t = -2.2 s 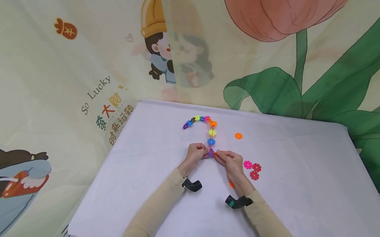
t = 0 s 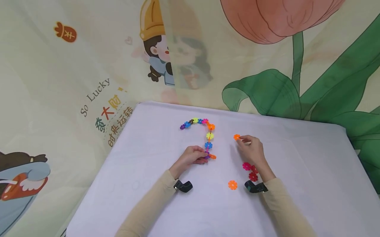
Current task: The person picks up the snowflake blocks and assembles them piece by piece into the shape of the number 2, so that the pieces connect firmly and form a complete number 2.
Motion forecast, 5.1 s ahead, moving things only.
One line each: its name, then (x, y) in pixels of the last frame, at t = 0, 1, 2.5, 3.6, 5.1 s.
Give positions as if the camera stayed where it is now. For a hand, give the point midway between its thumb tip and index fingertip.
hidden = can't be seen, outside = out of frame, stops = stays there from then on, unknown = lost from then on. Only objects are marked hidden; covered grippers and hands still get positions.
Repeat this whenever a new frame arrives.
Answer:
orange snowflake block: (213, 157) (211, 159) (210, 157) (207, 158) (204, 157)
orange snowflake block: (237, 138) (229, 142) (216, 159) (213, 160) (209, 159)
right hand: (236, 141) (232, 141) (218, 157) (214, 158) (242, 161)

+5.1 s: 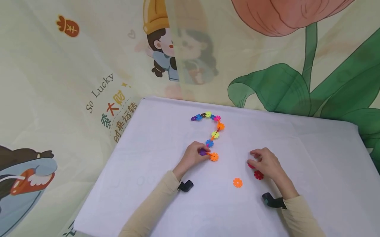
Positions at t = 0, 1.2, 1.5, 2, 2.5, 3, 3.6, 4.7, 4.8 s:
pink snowflake block: (251, 165) (226, 159) stops
red snowflake block: (262, 167) (262, 167) (262, 167) (262, 167) (262, 167) (262, 167) (265, 164) (231, 157) (231, 158)
left hand: (210, 155) (214, 158) (214, 157) (214, 157) (214, 157) (214, 154) (217, 154) (222, 159) (222, 158)
right hand: (248, 159) (226, 160) (222, 160) (220, 160) (219, 159) (250, 165) (256, 167) (232, 154) (232, 154)

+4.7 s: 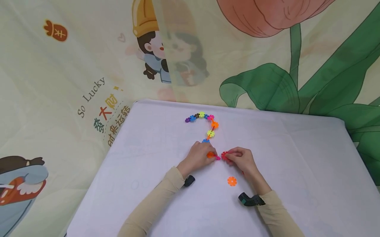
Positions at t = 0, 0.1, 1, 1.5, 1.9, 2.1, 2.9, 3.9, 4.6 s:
red snowflake block: hidden hidden hidden hidden (246, 171) (246, 170) (246, 172) (239, 159) (230, 157)
left hand: (216, 158) (216, 158) (216, 154) (216, 153) (217, 154) (217, 154) (219, 156) (223, 158) (224, 158)
right hand: (226, 153) (226, 153) (222, 153) (223, 152) (243, 169) (244, 171) (245, 174) (239, 160) (229, 159)

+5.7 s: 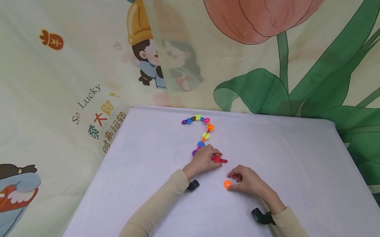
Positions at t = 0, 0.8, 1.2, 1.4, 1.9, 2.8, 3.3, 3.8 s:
red snowflake block: (216, 159) (215, 158) (215, 157) (215, 157) (214, 156) (214, 164) (213, 165) (216, 166)
orange snowflake block: (228, 184) (230, 162) (229, 161) (228, 161) (227, 160) (224, 169) (224, 168) (228, 169)
left hand: (221, 162) (222, 161) (221, 160) (222, 160) (223, 159) (220, 166) (200, 143) (204, 145)
right hand: (228, 184) (232, 160) (231, 159) (230, 159) (229, 159) (227, 168) (225, 166) (228, 166)

